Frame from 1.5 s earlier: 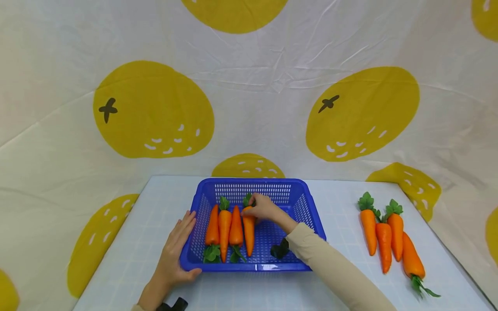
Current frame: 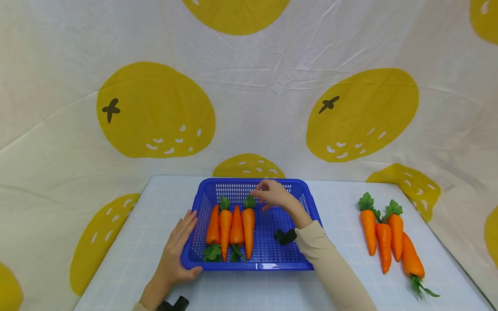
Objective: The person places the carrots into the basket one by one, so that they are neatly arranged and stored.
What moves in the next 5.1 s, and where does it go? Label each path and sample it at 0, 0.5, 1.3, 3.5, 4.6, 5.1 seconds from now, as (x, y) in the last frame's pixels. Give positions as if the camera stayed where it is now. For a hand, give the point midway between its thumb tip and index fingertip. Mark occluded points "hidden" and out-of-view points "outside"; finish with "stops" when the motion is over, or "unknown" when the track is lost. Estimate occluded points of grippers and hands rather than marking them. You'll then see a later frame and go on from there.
orange carrot with green leaves: (411, 258) (411, 258) hidden (402, 236) (360, 206) (329, 197)
right hand: (252, 195) (275, 179) (349, 183) (405, 232) (360, 200) (327, 190)

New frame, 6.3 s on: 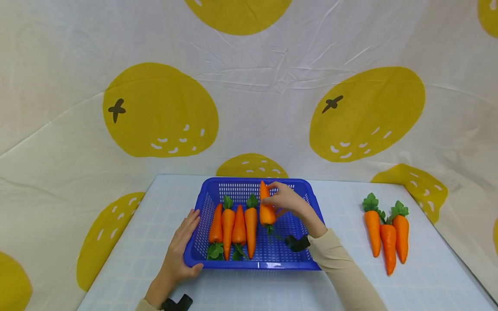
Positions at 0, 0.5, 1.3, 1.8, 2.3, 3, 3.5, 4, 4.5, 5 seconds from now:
orange carrot with green leaves: (266, 206) (264, 220) (263, 229) stops
right hand: (263, 197) (261, 212) (258, 221) (261, 211) (270, 197) (319, 196) (352, 191) (376, 205) (373, 214) (371, 215)

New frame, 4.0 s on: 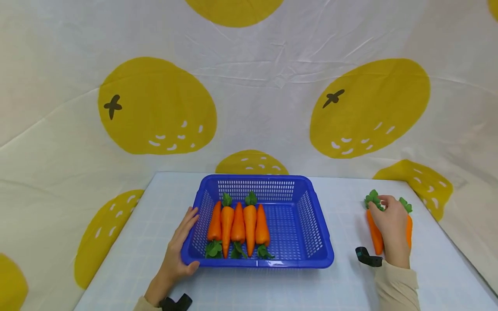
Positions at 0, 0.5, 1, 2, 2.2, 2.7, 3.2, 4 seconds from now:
orange carrot with green leaves: (373, 229) (373, 227) (372, 227) (369, 215) (364, 211) (348, 205) (336, 203) (299, 185)
right hand: (378, 203) (375, 212) (373, 212) (370, 195) (366, 191) (353, 185) (337, 180) (296, 165)

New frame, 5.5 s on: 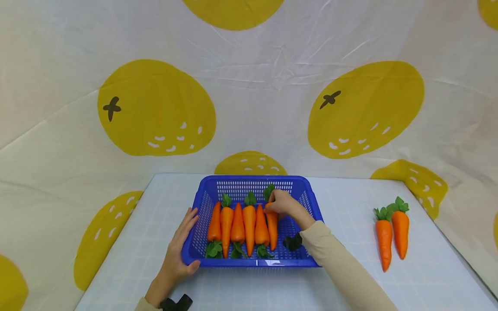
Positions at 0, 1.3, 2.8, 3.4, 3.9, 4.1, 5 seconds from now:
dark orange carrot with green leaves: (384, 241) (384, 241) (384, 241) (381, 241) (379, 239) (377, 235) (367, 211)
right hand: (267, 210) (273, 193) (391, 236) (386, 245) (386, 244) (382, 239) (363, 215)

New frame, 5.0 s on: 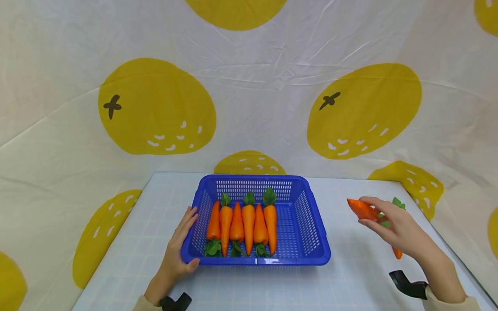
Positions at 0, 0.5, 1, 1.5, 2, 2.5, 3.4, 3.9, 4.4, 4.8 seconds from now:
dark orange carrot with green leaves: (366, 211) (352, 197) (325, 192) (297, 194) (288, 205) (286, 216) (283, 227) stops
right hand: (361, 215) (350, 200) (322, 191) (294, 186) (283, 192) (280, 204) (277, 218) (276, 216) (276, 210) (280, 209)

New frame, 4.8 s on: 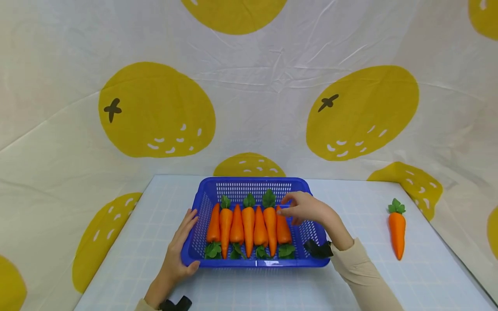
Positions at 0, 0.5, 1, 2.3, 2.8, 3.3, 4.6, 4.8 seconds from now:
orange carrot with green leaves: (397, 231) (397, 231) (397, 231) (397, 231) (395, 230) (396, 230) (392, 221) (392, 216)
right hand: (280, 211) (307, 199) (348, 188) (423, 222) (416, 227) (404, 224) (401, 206) (399, 201)

